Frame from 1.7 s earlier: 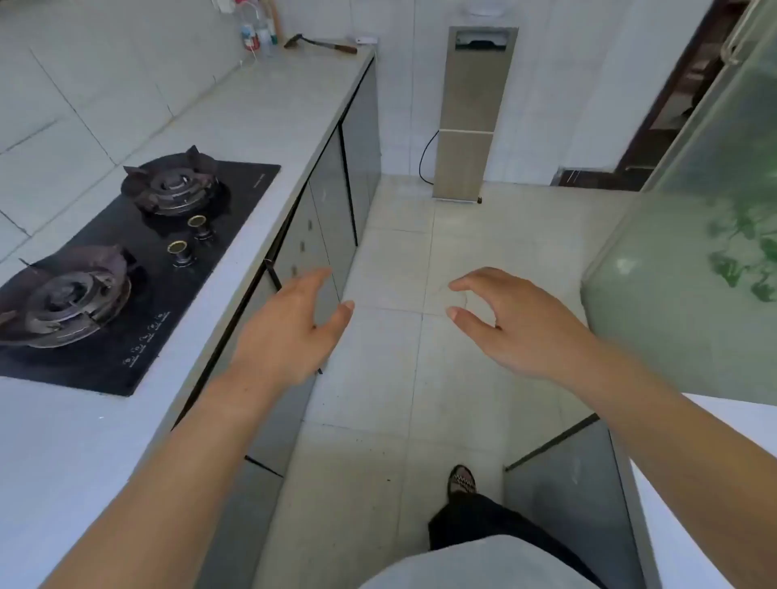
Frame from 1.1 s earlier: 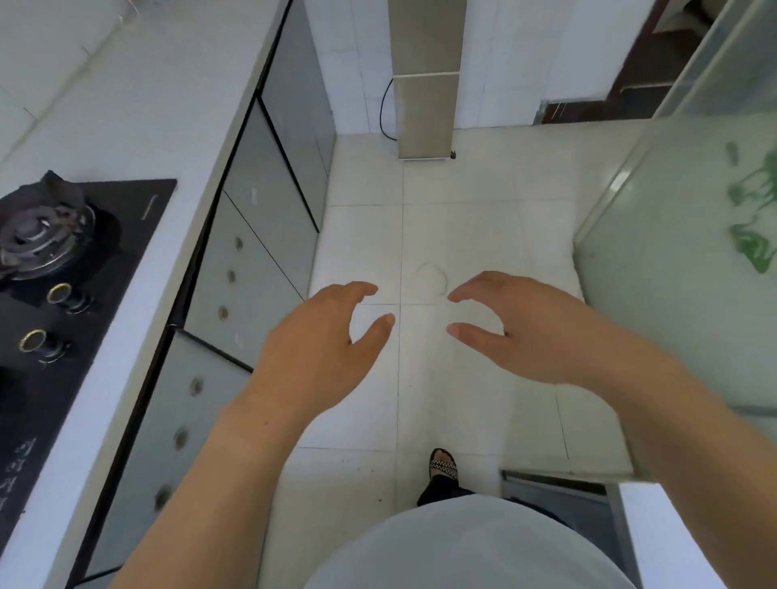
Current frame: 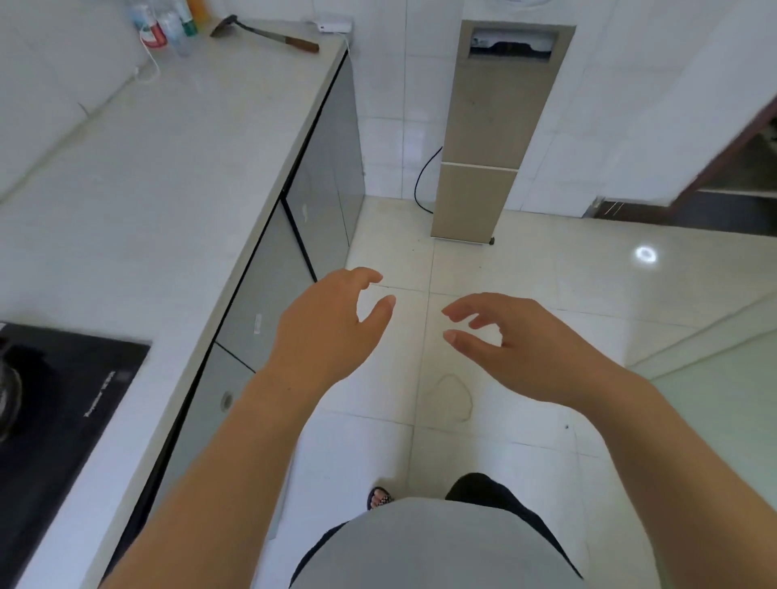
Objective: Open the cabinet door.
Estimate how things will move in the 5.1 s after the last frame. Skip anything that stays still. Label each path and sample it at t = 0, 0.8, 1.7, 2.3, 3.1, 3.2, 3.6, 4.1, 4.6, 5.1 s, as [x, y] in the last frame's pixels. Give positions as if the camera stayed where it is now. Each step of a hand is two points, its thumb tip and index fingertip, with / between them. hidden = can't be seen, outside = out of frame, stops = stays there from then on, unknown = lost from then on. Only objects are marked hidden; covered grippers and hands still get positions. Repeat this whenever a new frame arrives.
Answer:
left hand: [392, 293]/[381, 271] [380, 133]/[369, 134] [307, 90]/[294, 94] [317, 112]/[300, 121] [307, 214]/[288, 210] [307, 219]/[287, 212] [302, 228]/[282, 216] [292, 229]/[269, 212] [296, 230]/[274, 214] [320, 224]/[306, 221]
right hand: [445, 327]/[437, 309] [407, 119]/[395, 117] [331, 72]/[319, 74] [340, 82]/[323, 90] [319, 194]/[305, 192] [318, 202]/[304, 199] [312, 197]/[300, 187] [297, 195]/[288, 179] [297, 199]/[291, 181] [319, 199]/[312, 181]

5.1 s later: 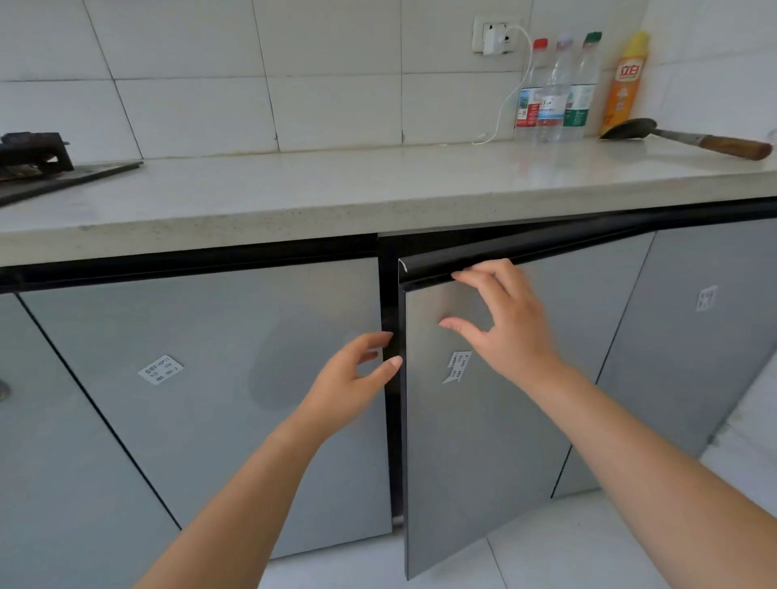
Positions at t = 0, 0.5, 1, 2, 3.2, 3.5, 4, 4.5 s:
grey cabinet door with black trim: [510, 389] [503, 409] [522, 432] [727, 505] outside [670, 405] stops
left hand: [398, 358]/[394, 334] [423, 388]/[431, 374] [474, 438]/[477, 419] outside outside [631, 460]/[637, 420] [326, 395]/[332, 360] [299, 373]/[300, 338]
right hand: [443, 318]/[460, 277] [454, 325]/[472, 284] [497, 325]/[523, 287] outside outside outside [419, 400]/[426, 366] [366, 308]/[384, 284]

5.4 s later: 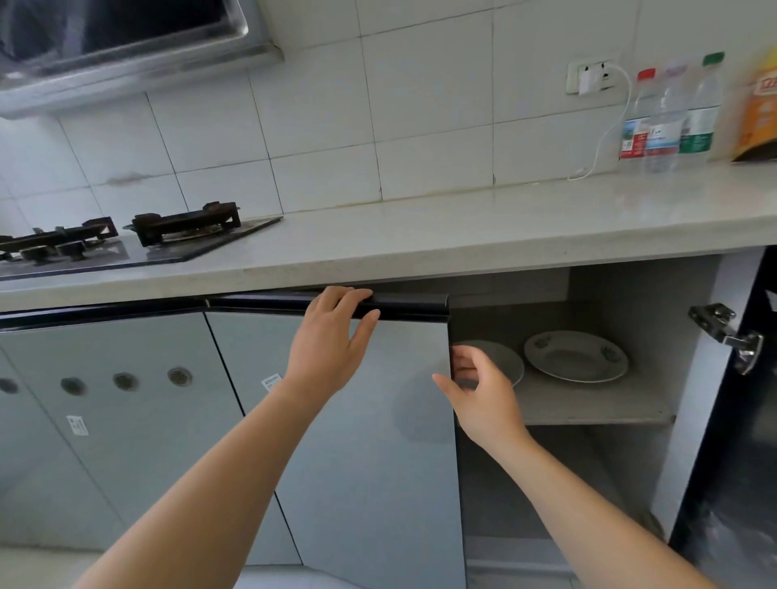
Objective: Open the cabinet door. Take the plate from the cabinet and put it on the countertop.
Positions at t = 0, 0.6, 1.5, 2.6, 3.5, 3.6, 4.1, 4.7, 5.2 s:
grey cabinet door with black trim: [352, 437] [357, 452] [327, 492] [194, 512] [157, 536] [154, 539] [168, 469] stops
left hand: [373, 310]/[367, 288] [363, 321]/[358, 296] [296, 371]/[297, 338] outside outside outside [222, 467]/[206, 419] [339, 436]/[340, 404] [369, 415]/[369, 393]
right hand: [434, 372]/[448, 346] [441, 381]/[437, 363] [380, 494]/[370, 456] outside outside/[62, 579] outside/[110, 553] [303, 498]/[307, 454] [408, 437]/[416, 413] [419, 410]/[420, 392]

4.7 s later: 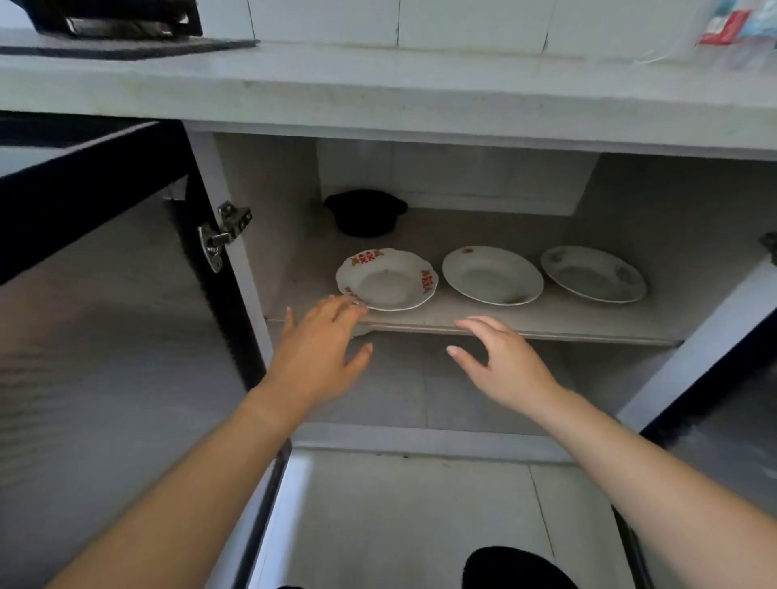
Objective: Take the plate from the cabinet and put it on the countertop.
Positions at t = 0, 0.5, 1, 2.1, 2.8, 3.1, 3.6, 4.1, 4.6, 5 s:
scalloped white plate with red and orange pattern: [386, 279] [386, 279] [386, 279] [398, 298] [396, 308] [396, 312] [394, 322] [372, 324] [367, 317] [379, 137]
left hand: [371, 341]/[367, 303] [393, 318]/[390, 292] [385, 320]/[368, 301] [371, 307]/[352, 291] [371, 319]/[351, 295] [371, 325]/[354, 303] [375, 340]/[349, 316] [345, 345]/[320, 316] [318, 330]/[272, 303] [264, 115]/[97, 74]
right hand: [450, 347]/[455, 320] [452, 317]/[450, 296] [416, 313]/[409, 295] [428, 310]/[429, 301] [434, 315]/[438, 288] [434, 315]/[437, 286] [435, 327]/[437, 297] [413, 327]/[419, 296] [433, 321]/[429, 281] [542, 83]/[499, 60]

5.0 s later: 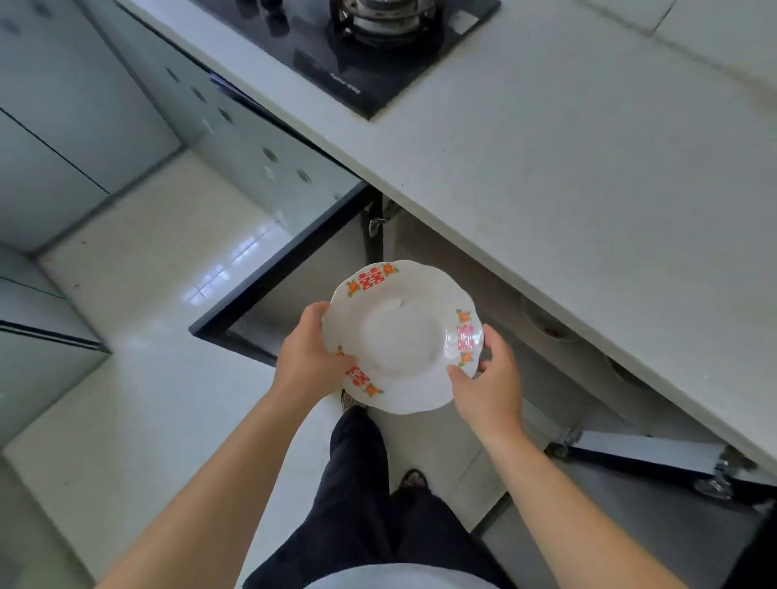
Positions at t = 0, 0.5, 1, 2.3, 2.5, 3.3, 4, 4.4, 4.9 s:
scalloped white plate with red and orange pattern: [402, 336] [216, 334] outside outside outside outside outside outside outside
left hand: [357, 352]/[334, 304] [162, 387]/[99, 303] outside outside outside outside outside outside outside
right hand: [449, 362]/[477, 320] [322, 346]/[350, 262] outside outside outside outside outside outside outside

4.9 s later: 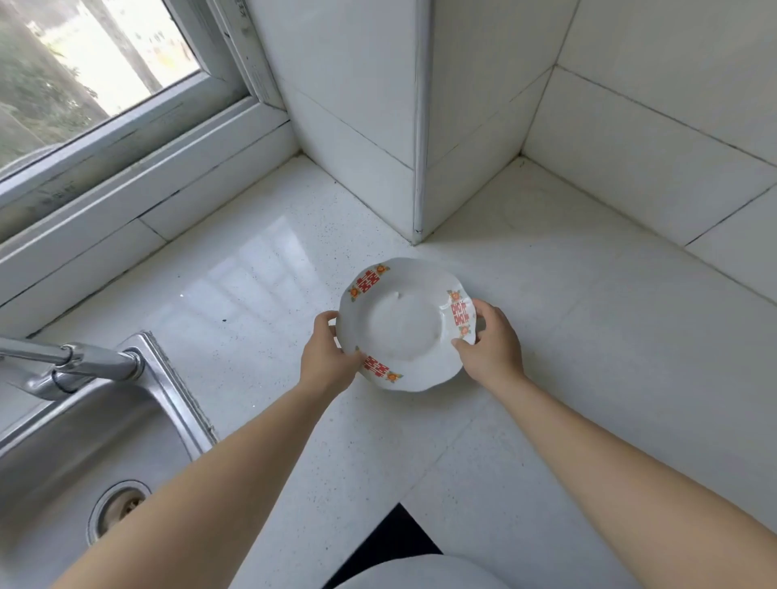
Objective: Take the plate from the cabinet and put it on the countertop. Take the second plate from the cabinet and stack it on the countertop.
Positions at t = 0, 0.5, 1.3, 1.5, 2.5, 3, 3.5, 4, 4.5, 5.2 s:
scalloped white plate with red and orange pattern: [406, 324] [373, 307] [295, 224] [293, 222] [291, 218] [291, 218] [291, 218] [291, 218] hidden hidden
left hand: [366, 354]/[340, 312] [335, 337]/[310, 301] [264, 254]/[238, 228] [262, 252]/[236, 226] [255, 241]/[237, 222] [282, 302]/[271, 275] [273, 423]/[287, 361] outside unknown
right hand: [454, 339]/[465, 305] [420, 318]/[428, 286] [338, 226]/[339, 200] [335, 224]/[336, 199] [320, 225]/[336, 208] [363, 308]/[387, 278] [392, 466]/[421, 402] outside unknown

